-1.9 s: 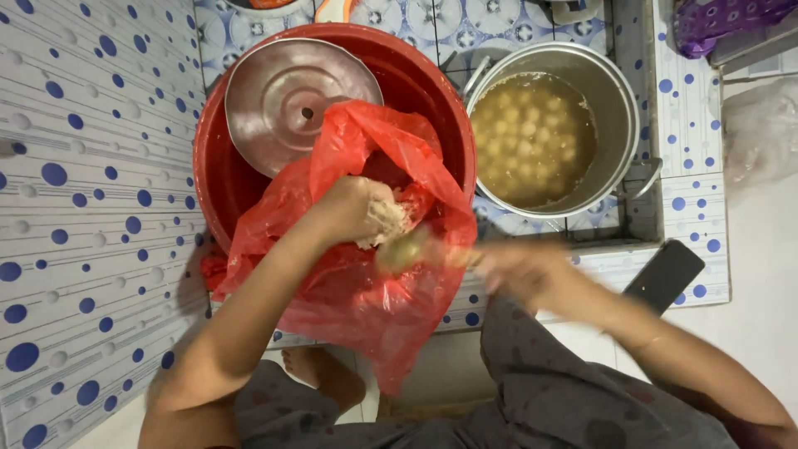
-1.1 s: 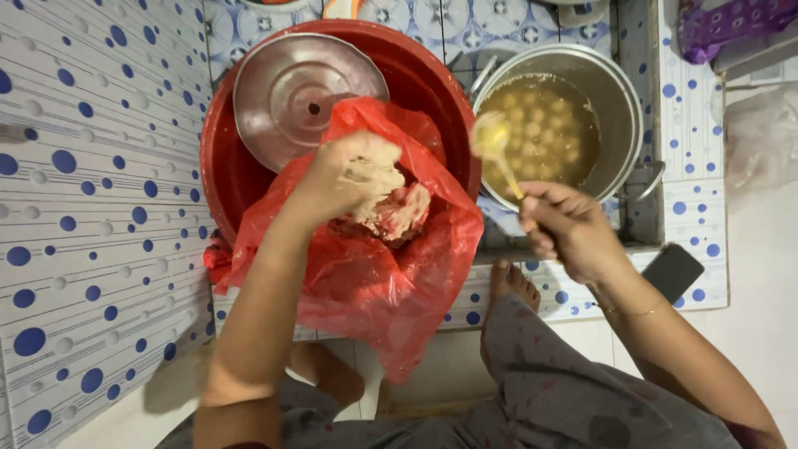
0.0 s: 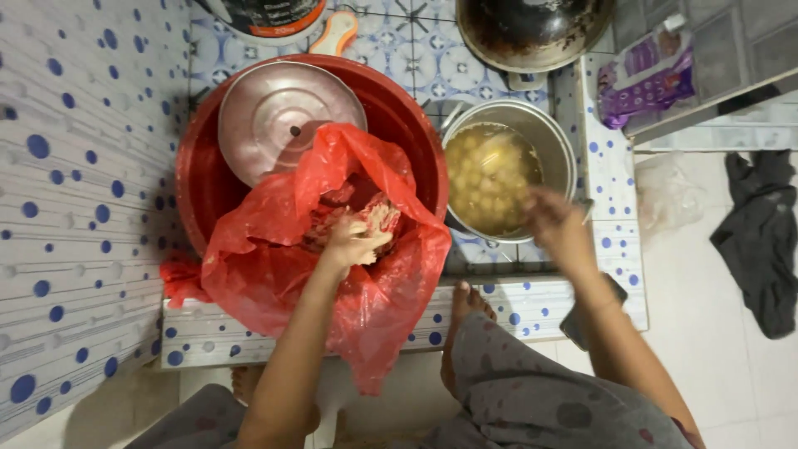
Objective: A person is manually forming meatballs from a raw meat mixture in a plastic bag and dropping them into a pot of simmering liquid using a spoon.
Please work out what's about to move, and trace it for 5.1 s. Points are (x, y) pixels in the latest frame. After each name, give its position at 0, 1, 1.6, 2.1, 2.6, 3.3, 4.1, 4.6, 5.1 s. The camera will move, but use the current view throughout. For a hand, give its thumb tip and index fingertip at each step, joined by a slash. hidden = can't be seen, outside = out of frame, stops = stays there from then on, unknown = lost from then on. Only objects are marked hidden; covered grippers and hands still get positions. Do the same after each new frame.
gold metal spoon: (511, 172) (483, 170) (443, 200) (498, 168) (498, 168) (489, 169) (472, 178) (414, 200) (408, 210)
handful of pale meat mixture: (372, 229) (354, 219) (365, 223) (375, 225) (371, 225) (374, 222) (374, 221) (385, 221) (385, 219)
left hand: (381, 249)/(373, 228) (360, 192)/(366, 203) (393, 210)/(368, 219) (401, 219)/(390, 209) (394, 211)/(383, 215) (406, 210)/(382, 222) (400, 208)/(376, 220) (403, 221)/(390, 211) (397, 212)/(395, 216)
right hand: (528, 206)/(520, 195) (506, 208)/(494, 193) (471, 238)/(462, 225) (511, 212)/(502, 196) (510, 212)/(501, 194) (506, 212)/(496, 196) (495, 217)/(484, 202) (464, 240)/(442, 218) (442, 245)/(426, 227)

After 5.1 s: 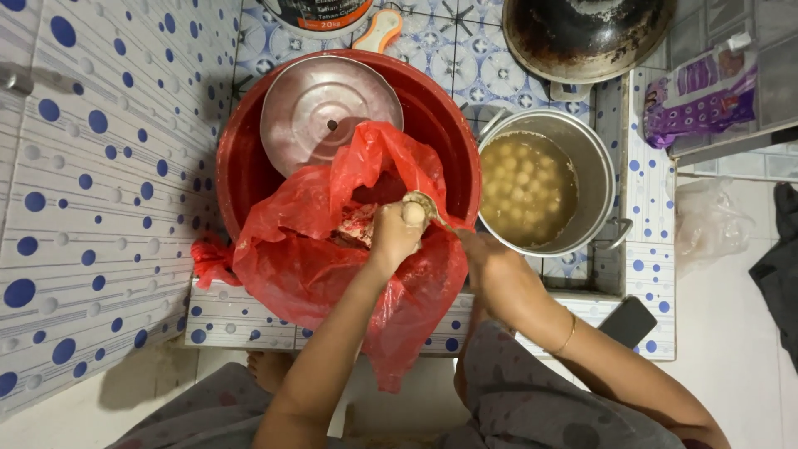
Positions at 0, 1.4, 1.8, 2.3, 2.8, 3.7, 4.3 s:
gold metal spoon: (436, 217) (691, 162) (653, 320) (689, 274) (474, 231) (617, 180) (415, 190)
handful of pale meat mixture: (410, 223) (379, 225) (390, 224) (387, 222) (395, 222) (402, 227) (409, 229)
left hand: (423, 217)/(420, 221) (382, 241)/(375, 228) (401, 212)/(392, 224) (407, 223)/(391, 218) (413, 209)/(404, 209) (424, 220)/(416, 213) (451, 226)/(430, 211)
right hand: (468, 256)/(453, 236) (669, 199)/(651, 191) (637, 339)/(634, 339) (664, 296)/(650, 292) (487, 259)/(473, 262) (604, 223)/(573, 236) (463, 230)/(468, 253)

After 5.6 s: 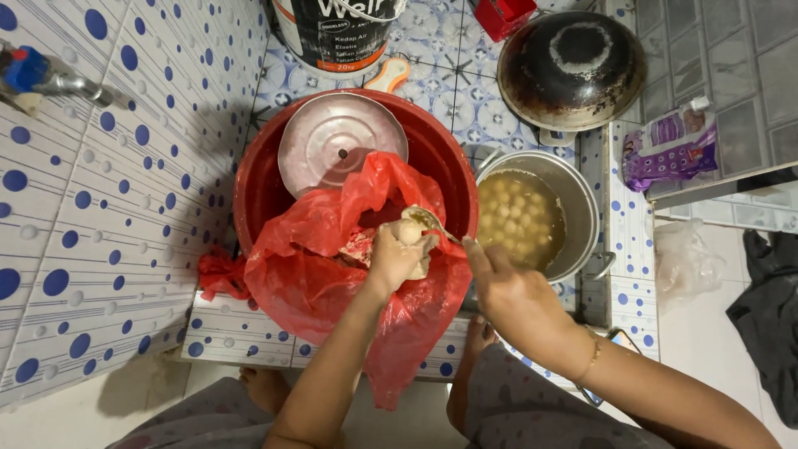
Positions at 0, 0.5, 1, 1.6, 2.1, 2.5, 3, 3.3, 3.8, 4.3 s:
gold metal spoon: (439, 227) (482, 239) (547, 229) (444, 273) (511, 201) (562, 174) (632, 137) (382, 352) (609, 144) (466, 202)
handful of pale meat mixture: (413, 244) (402, 248) (403, 247) (421, 246) (391, 234) (409, 243) (423, 247) stops
left hand: (432, 233)/(425, 242) (408, 248)/(409, 247) (412, 257)/(410, 255) (431, 238)/(434, 227) (405, 216)/(401, 217) (438, 241)/(413, 252) (449, 247)/(439, 238) (451, 248)/(432, 251) (449, 245)/(439, 242) (452, 240)/(442, 230)
right hand: (495, 278)/(469, 246) (505, 255)/(499, 256) (569, 248)/(565, 245) (471, 284)/(458, 281) (557, 245)/(545, 242) (470, 283)/(444, 269) (605, 175)/(605, 164) (468, 268)/(454, 284) (590, 184)/(583, 182) (490, 245)/(479, 250)

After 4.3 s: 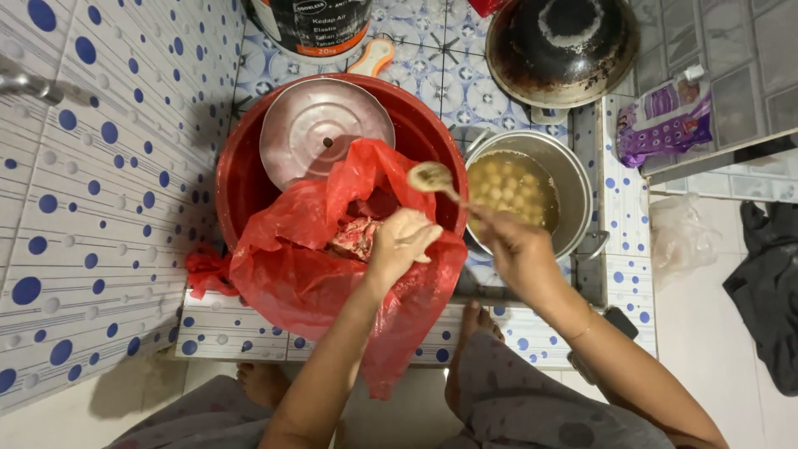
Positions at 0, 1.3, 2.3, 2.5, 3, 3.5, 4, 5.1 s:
gold metal spoon: (449, 191) (499, 205) (483, 313) (489, 341) outside (473, 434) (531, 300) (496, 249)
handful of pale meat mixture: (413, 237) (394, 239) (450, 302) (447, 343) (407, 328) (404, 330) (389, 308) (399, 254)
left hand: (439, 230)/(428, 220) (402, 246)/(404, 243) (471, 301)/(495, 289) (477, 340)/(485, 340) (355, 292)/(399, 310) (356, 294)/(400, 311) (412, 291)/(394, 304) (425, 236)/(416, 257)
right hand: (476, 235)/(464, 240) (525, 237)/(516, 225) (525, 329)/(509, 318) (535, 362)/(518, 350) outside outside/(529, 440) (568, 346)/(557, 322) (515, 300)/(511, 277)

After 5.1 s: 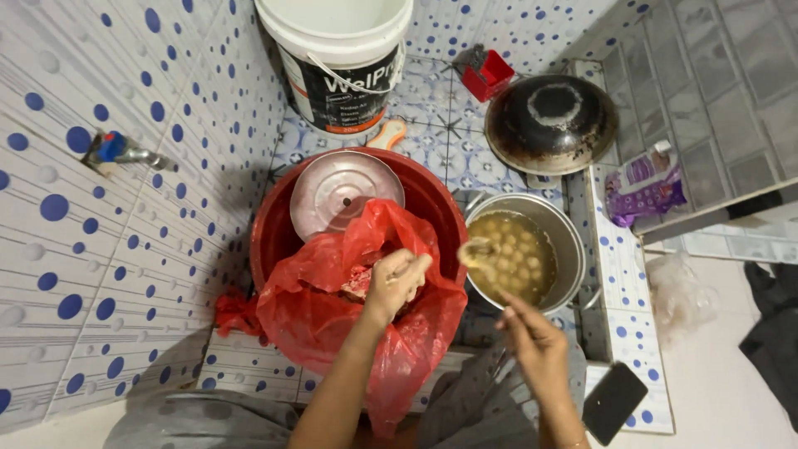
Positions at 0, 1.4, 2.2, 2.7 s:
gold metal spoon: (487, 271) (430, 267) (551, 257) (555, 253)
left hand: (426, 259)/(419, 278) (432, 276)/(424, 275) (406, 284)/(410, 278) (411, 284)/(412, 272)
right hand: (505, 316)/(502, 296) (468, 309)/(450, 280) (560, 275)/(556, 271) (567, 270)/(567, 264)

